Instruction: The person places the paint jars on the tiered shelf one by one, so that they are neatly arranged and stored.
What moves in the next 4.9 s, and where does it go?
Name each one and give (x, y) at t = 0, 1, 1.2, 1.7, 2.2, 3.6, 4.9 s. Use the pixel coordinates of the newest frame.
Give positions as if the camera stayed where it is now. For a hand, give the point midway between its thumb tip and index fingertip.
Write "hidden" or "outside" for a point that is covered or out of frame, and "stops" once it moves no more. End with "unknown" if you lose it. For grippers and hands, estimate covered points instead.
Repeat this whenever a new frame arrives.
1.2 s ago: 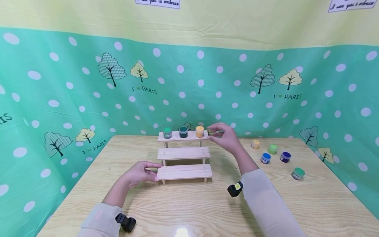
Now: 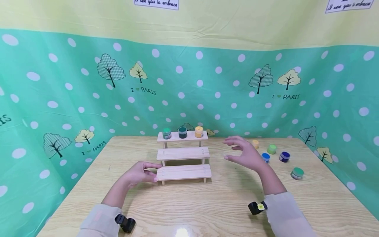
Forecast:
green paint jar: (297, 174) (297, 174) (297, 174) (297, 174) (297, 174) (297, 174) (289, 171)
right hand: (222, 151) (244, 157) (250, 157) (263, 160) (275, 163) (297, 171) (287, 170)

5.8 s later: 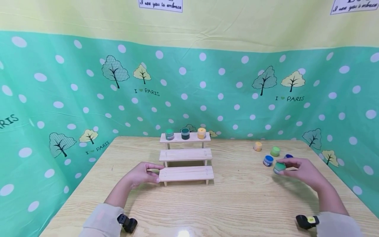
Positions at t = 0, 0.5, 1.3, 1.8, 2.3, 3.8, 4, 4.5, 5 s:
green paint jar: (280, 169) (269, 165) (250, 161) (235, 159) (220, 156) (184, 155) (181, 153) (175, 152) (171, 153)
right hand: (277, 167) (267, 165) (248, 161) (233, 159) (217, 157) (180, 155) (176, 154) (170, 152) (165, 152)

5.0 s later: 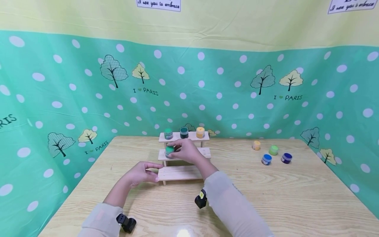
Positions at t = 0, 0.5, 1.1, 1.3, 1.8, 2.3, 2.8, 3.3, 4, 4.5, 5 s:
right hand: (164, 152) (165, 152) (173, 150) (176, 151) (184, 153) (193, 157) (207, 156) (219, 157) (233, 158) (245, 156) (256, 156)

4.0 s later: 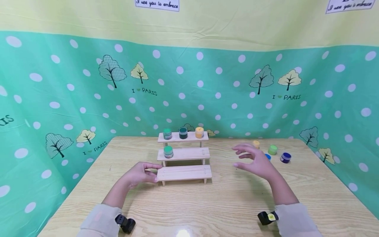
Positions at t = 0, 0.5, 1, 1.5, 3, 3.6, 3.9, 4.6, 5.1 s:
blue paint jar: (268, 157) (268, 157) (268, 157) (268, 157) (266, 159) (266, 159) (265, 159) (263, 156) (258, 155)
right hand: (232, 157) (244, 156) (255, 156) (265, 158) (267, 159) (266, 159) (265, 159) (263, 155) (259, 154)

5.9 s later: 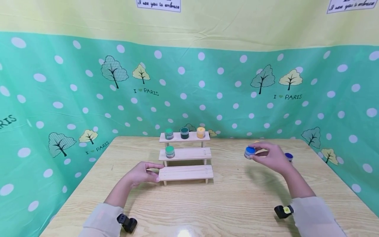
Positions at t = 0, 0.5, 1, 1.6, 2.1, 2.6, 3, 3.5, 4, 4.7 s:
blue paint jar: (250, 153) (242, 153) (234, 153) (220, 152) (209, 151) (198, 150) (193, 150) (189, 151) stops
right hand: (249, 153) (241, 153) (233, 153) (219, 153) (206, 151) (195, 151) (189, 150) (185, 151) (183, 151) (188, 149)

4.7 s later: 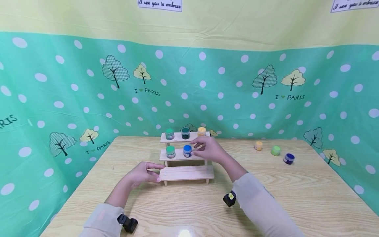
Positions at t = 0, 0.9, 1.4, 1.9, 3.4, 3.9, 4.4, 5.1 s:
right hand: (189, 150) (205, 150) (216, 153) (230, 153) (273, 155) (282, 157) (288, 158) (291, 157)

